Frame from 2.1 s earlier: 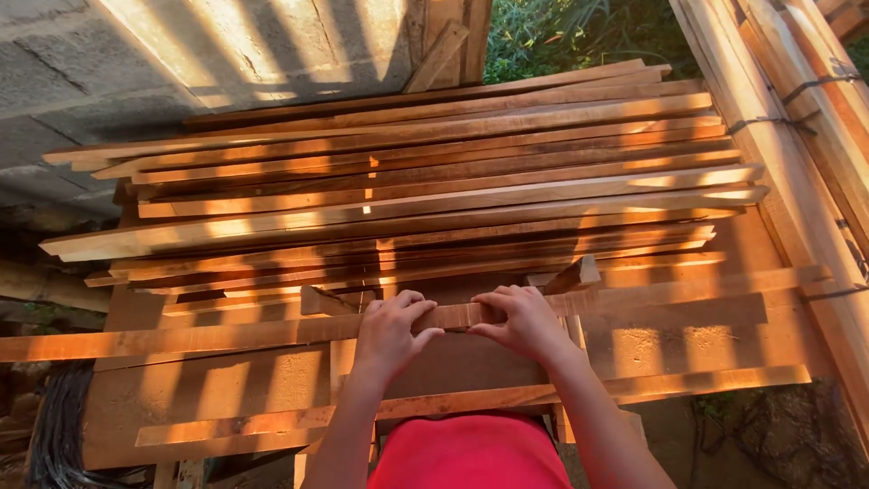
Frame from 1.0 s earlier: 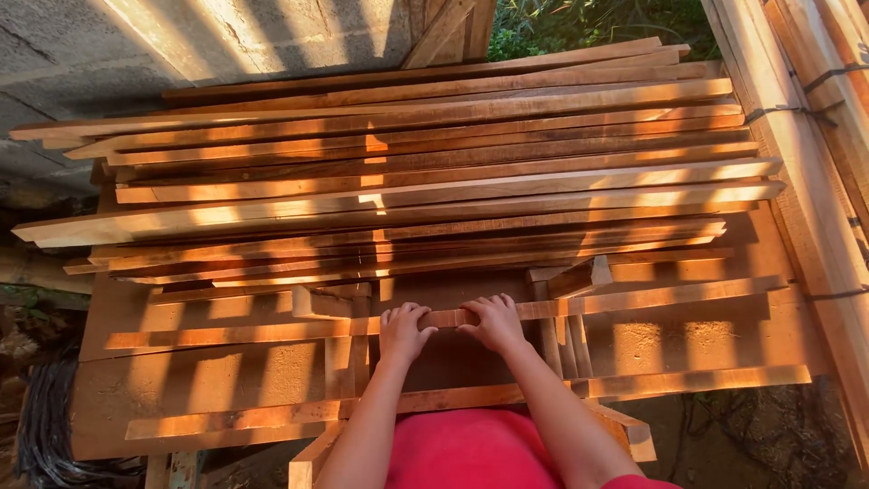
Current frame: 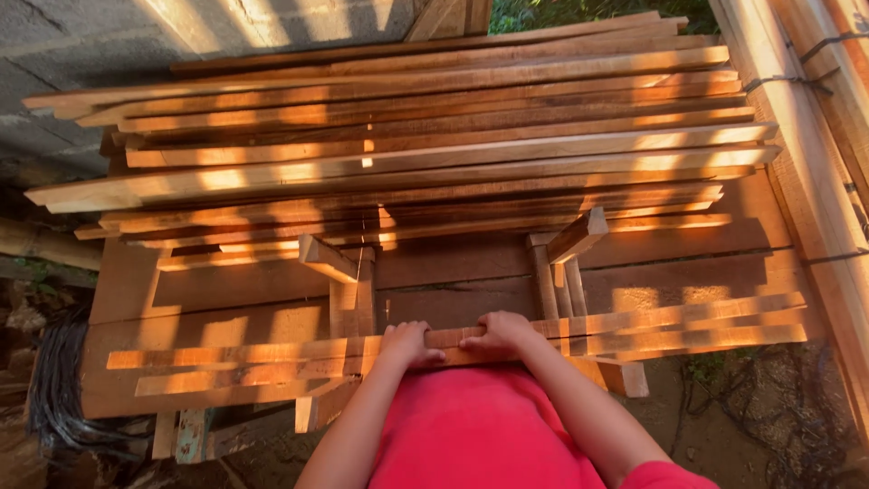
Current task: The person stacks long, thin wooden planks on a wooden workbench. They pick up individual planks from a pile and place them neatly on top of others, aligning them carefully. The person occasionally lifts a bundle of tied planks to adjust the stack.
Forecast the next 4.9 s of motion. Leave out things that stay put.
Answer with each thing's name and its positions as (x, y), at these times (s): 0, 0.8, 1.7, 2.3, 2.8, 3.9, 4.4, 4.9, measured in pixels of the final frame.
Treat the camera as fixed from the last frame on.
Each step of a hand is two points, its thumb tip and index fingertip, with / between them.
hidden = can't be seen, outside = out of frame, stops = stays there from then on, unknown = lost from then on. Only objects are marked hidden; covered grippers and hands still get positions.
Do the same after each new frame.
shorter orange-brown wooden plank: (467, 356) (467, 356) (467, 356) (467, 356) (464, 355) (464, 307) (464, 307) (471, 310)
left hand: (441, 356)/(428, 333) (443, 360)/(429, 324) (443, 359)/(425, 328) (439, 372)/(423, 329) (432, 371)/(421, 328) (436, 356)/(428, 335) (431, 359)/(424, 349) (438, 363)/(446, 360)
right hand: (464, 342)/(483, 335) (471, 342)/(484, 330) (460, 338)/(484, 337) (468, 368)/(472, 324) (478, 367)/(474, 324) (475, 357)/(475, 333) (468, 360)/(475, 344) (470, 310)/(474, 301)

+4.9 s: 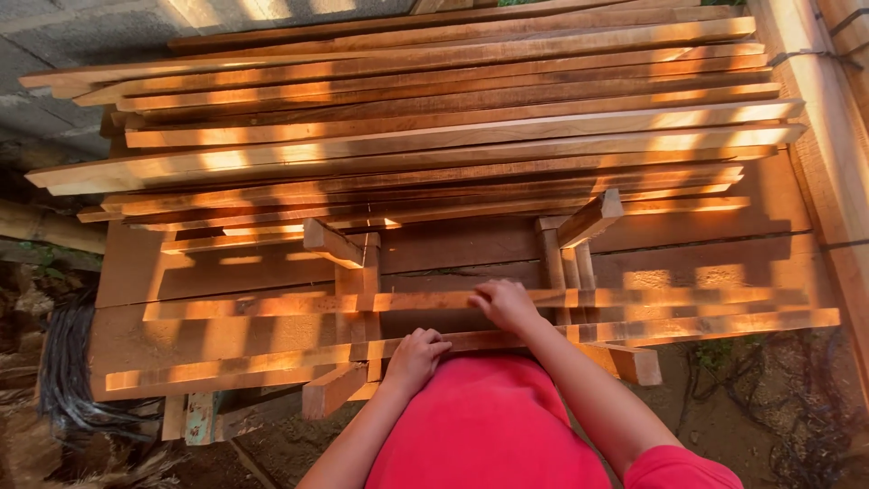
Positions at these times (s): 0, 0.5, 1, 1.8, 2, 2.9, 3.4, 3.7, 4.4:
shorter orange-brown wooden plank: (472, 299) (470, 325) stops
reddish-brown wooden plank: (451, 117) (451, 117) (451, 117) (451, 117) (451, 117) (448, 126) (459, 139) (463, 171) (475, 245)
left hand: (440, 353)/(448, 350) (445, 353)/(449, 354) (446, 354)/(450, 351) (455, 315)/(441, 314) (467, 240)/(454, 240) (421, 160)/(408, 129) (409, 156)/(409, 136) (430, 187)/(423, 160) (440, 262)/(440, 236)
right hand: (472, 299)/(475, 290) (463, 325)/(481, 325) (461, 335)/(484, 328) (461, 320)/(480, 320) (468, 232)/(475, 229) (493, 150)/(511, 118) (514, 153)/(514, 122) (513, 182)/(521, 154) (513, 256)/(517, 231)

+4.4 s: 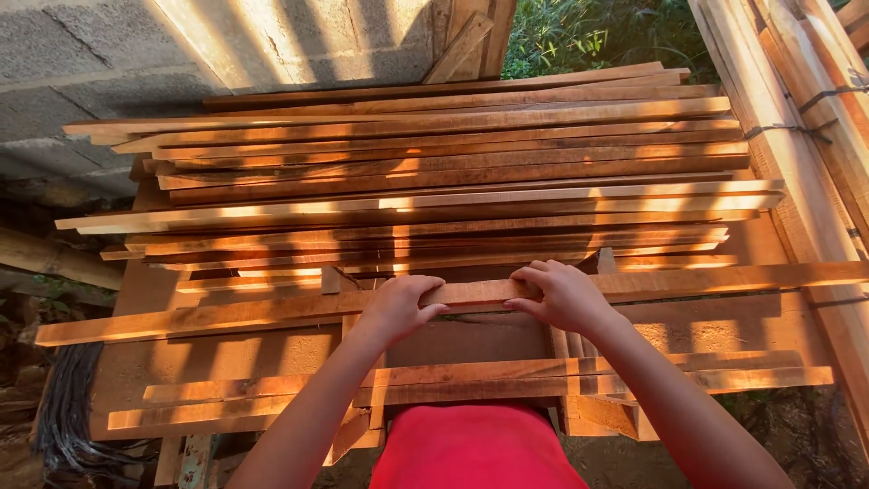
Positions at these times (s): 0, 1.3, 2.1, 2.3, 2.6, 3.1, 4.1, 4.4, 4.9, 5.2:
reddish-brown wooden plank: (475, 293) (466, 324) (469, 357) (469, 352) (464, 340) (467, 361) stops
left hand: (442, 309)/(442, 283) (449, 326)/(444, 318) (446, 408)/(447, 374) stops
right hand: (512, 305)/(515, 280) (473, 324)/(481, 317) (464, 356)/(480, 344) (462, 357)/(478, 343) (460, 345)/(471, 330) (455, 366)/(481, 358) (451, 366)/(482, 359) (452, 365)/(482, 357) (458, 362)/(474, 352) (457, 361)/(471, 348)

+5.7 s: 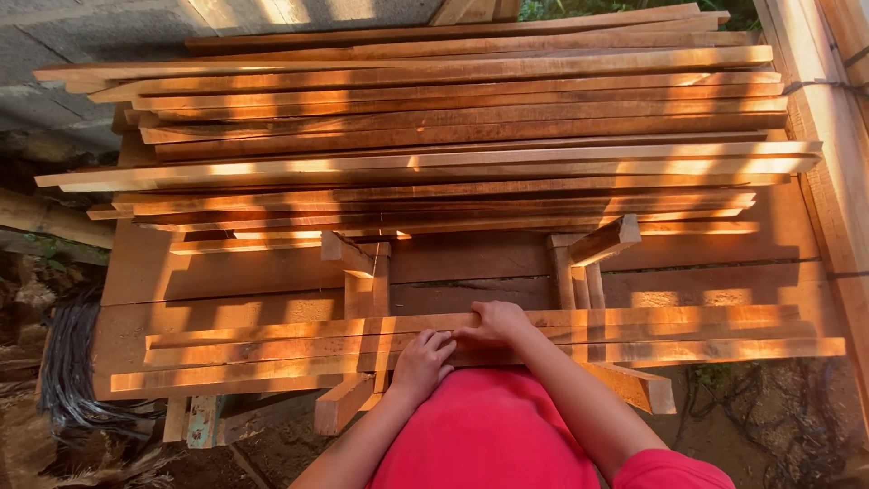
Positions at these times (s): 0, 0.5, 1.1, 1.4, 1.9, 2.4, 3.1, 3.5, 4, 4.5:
long pale wooden plank: (439, 160) (439, 160) (439, 160) (439, 160) (439, 160) (439, 160) (439, 160) (439, 160) (456, 156) (466, 164)
left hand: (451, 369)/(454, 344) (450, 369)/(454, 343) (460, 360)/(454, 340) (448, 324)/(431, 305) (448, 323)/(431, 312) (449, 313)/(432, 309) (429, 195)/(412, 190) (423, 172)/(405, 137) (415, 175)/(398, 147) (400, 177)/(398, 161)
right hand: (459, 333)/(476, 321) (453, 327)/(479, 322) (459, 323)/(475, 312) (481, 316)/(499, 310) (478, 318)/(499, 314) (482, 309)/(496, 309) (510, 190)/(525, 176) (508, 168)/(530, 133) (504, 164)/(525, 130) (517, 175)/(532, 149)

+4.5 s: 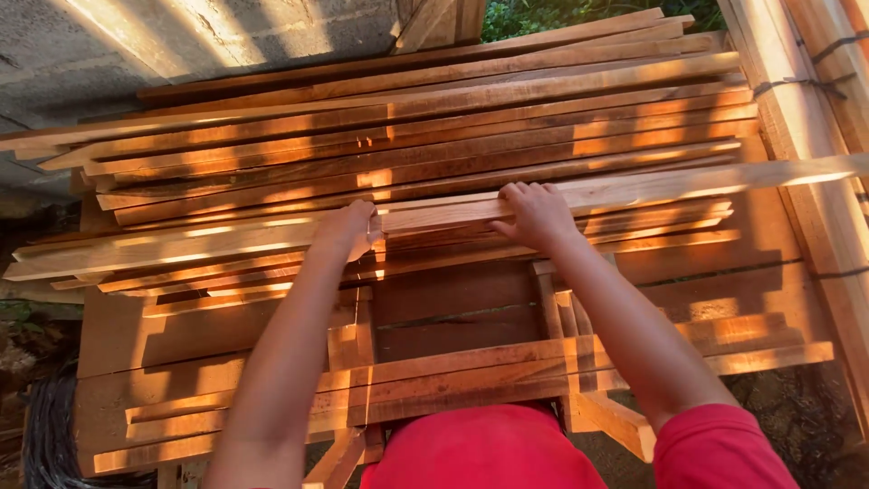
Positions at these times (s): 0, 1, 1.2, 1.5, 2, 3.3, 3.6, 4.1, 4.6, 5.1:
long pale wooden plank: (441, 213) (458, 316) (458, 323) (455, 325) (453, 325) (454, 362) (457, 370) (463, 401) stops
left hand: (374, 237)/(371, 219) (420, 340)/(410, 315) (418, 347)/(407, 321) (418, 349)/(412, 322) (425, 337)/(425, 326) (441, 372)/(427, 347) (433, 389)/(427, 366) (438, 417)/(431, 392) (434, 424)/(433, 401) (434, 422)/(432, 401)
right hand: (493, 225)/(506, 197) (505, 325)/(511, 294) (505, 330)/(509, 299) (492, 337)/(494, 308) (487, 333)/(485, 315) (488, 371)/(499, 352) (495, 385)/(495, 361) (499, 412)/(501, 388) (505, 418)/(503, 394) (451, 370)/(470, 364)

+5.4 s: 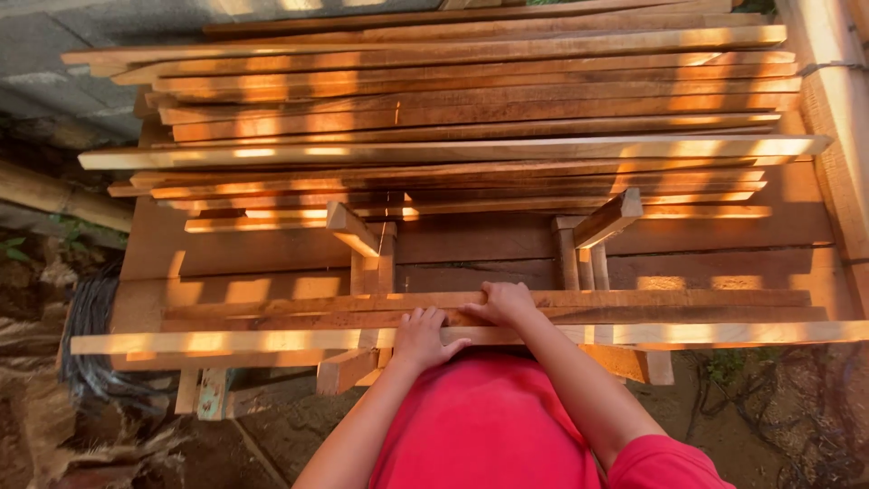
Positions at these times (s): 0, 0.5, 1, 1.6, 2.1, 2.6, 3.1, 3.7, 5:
pale pointed wooden plank: (454, 151) (454, 151) (461, 143) (466, 157) (487, 146) (483, 235) (484, 238) (481, 260) (471, 288)
left hand: (464, 343)/(443, 323) (453, 278)/(441, 289) (424, 159)/(417, 148) (425, 169)/(419, 158) (458, 169)/(446, 146) (482, 254)/(471, 227) (475, 257)/(469, 231) (470, 275)/(468, 259) (462, 300)/(456, 281)
right hand: (462, 308)/(486, 300) (465, 287)/(481, 290) (484, 173)/(502, 141) (496, 174)/(503, 151) (529, 173)/(543, 133) (501, 257)/(503, 226) (497, 258)/(499, 229) (493, 275)/(495, 255) (485, 302)/(490, 286)

